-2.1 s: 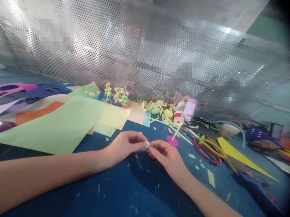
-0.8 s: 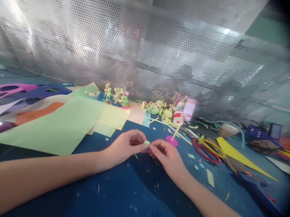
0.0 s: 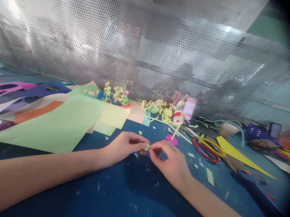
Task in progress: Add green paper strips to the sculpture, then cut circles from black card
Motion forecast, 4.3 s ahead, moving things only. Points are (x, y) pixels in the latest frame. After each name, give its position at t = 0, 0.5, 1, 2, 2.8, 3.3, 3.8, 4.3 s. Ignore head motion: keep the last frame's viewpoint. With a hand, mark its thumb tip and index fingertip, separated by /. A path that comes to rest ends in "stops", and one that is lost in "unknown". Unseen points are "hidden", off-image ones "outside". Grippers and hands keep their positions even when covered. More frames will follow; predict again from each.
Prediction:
left hand: (149, 146)/(151, 146) (149, 148)/(151, 146) (148, 145)/(149, 143) (147, 149)/(148, 143) (150, 145)/(150, 143) (148, 145)/(149, 139) (149, 145)/(149, 145) (149, 146)/(149, 144)

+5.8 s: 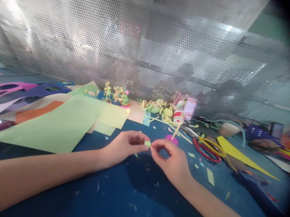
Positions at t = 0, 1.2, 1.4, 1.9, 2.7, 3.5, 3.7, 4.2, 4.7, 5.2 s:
left hand: (150, 148)/(150, 143) (150, 146)/(150, 142) (150, 148)/(151, 144) (149, 145)/(151, 142) (150, 148)/(152, 141) (149, 146)/(154, 141) (149, 147)/(155, 142) (151, 155)/(148, 144) (148, 147)/(147, 141) (148, 148)/(148, 144)

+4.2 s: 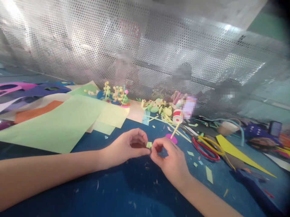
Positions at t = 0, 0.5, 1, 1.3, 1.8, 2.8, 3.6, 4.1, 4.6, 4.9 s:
left hand: (150, 153)/(147, 142) (147, 146)/(146, 140) (147, 147)/(147, 143) (148, 146)/(148, 144) (147, 146)/(148, 143) (148, 144)/(149, 139) (147, 144)/(148, 140) (147, 145)/(147, 141) (148, 151)/(151, 146) (147, 147)/(150, 144)
right hand: (155, 148)/(154, 149) (154, 144)/(153, 143) (154, 147)/(152, 147) (155, 148)/(153, 149) (154, 147)/(152, 148) (154, 146)/(152, 145) (153, 145)/(151, 142) (153, 146)/(152, 145) (155, 151)/(153, 151) (154, 147)/(153, 147)

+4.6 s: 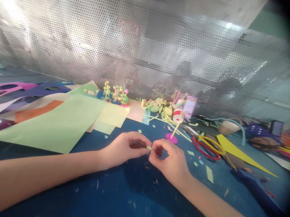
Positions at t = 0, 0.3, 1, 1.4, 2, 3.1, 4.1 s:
small folded green paper piece: (149, 148) (148, 143) (149, 148) (147, 140) stops
left hand: (148, 151)/(151, 146) (147, 146)/(150, 143) (148, 152)/(151, 148) (147, 142)/(146, 139) (147, 147)/(145, 141) (149, 146)/(150, 143) (147, 147)/(148, 141)
right hand: (155, 151)/(153, 151) (154, 147)/(153, 147) (155, 150)/(153, 151) (153, 146)/(152, 145) (153, 147)/(151, 146) (154, 146)/(152, 146) (154, 144)/(152, 143)

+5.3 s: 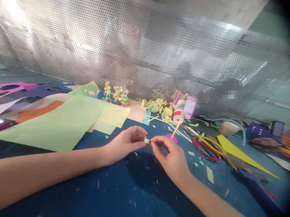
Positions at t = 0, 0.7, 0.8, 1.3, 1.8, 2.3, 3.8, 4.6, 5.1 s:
left hand: (147, 143)/(148, 137) (148, 147)/(150, 140) (148, 148)/(149, 142) (147, 146)/(150, 143) (148, 146)/(148, 142) (149, 144)/(151, 142) (148, 148)/(150, 140) (148, 144)/(148, 140) (148, 149)/(151, 144)
right hand: (154, 144)/(151, 142) (153, 146)/(151, 145) (154, 148)/(151, 147) (154, 148)/(151, 147) (154, 148)/(152, 147) (154, 146)/(152, 144) (154, 148)/(151, 149) (155, 145)/(152, 142) (156, 147)/(153, 148)

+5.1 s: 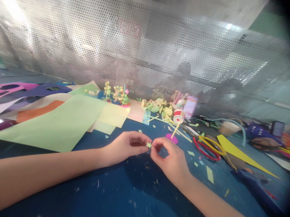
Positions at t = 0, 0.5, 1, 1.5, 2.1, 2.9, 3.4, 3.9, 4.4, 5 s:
small folded green paper piece: (149, 145) (148, 141) (153, 136) (196, 123) (184, 126) (175, 132) (174, 131) (174, 131) (174, 131) hidden
yellow paper stem on pink round base: (174, 135) (174, 135) (174, 135) (176, 134) (170, 131) (153, 133) (152, 134) (146, 122) (145, 119) (145, 119)
long green paper strip: hidden hidden hidden hidden hidden hidden hidden (152, 118) (166, 114) (163, 127)
left hand: (148, 149)/(151, 144) (148, 144)/(147, 141) (146, 136)/(148, 139) (177, 126)/(173, 124) (177, 121)/(179, 122) (162, 122)/(161, 121) (156, 129)/(157, 132) (148, 117)/(150, 121) (147, 115)/(148, 115) (148, 115)/(147, 112)
right hand: (156, 147)/(153, 147) (151, 147)/(151, 139) (155, 140)/(153, 134) (197, 125)/(194, 123) (185, 131)/(182, 128) (178, 133)/(173, 130) (180, 108)/(180, 108) (156, 118)/(156, 116) (163, 109)/(161, 111) (164, 126)/(160, 127)

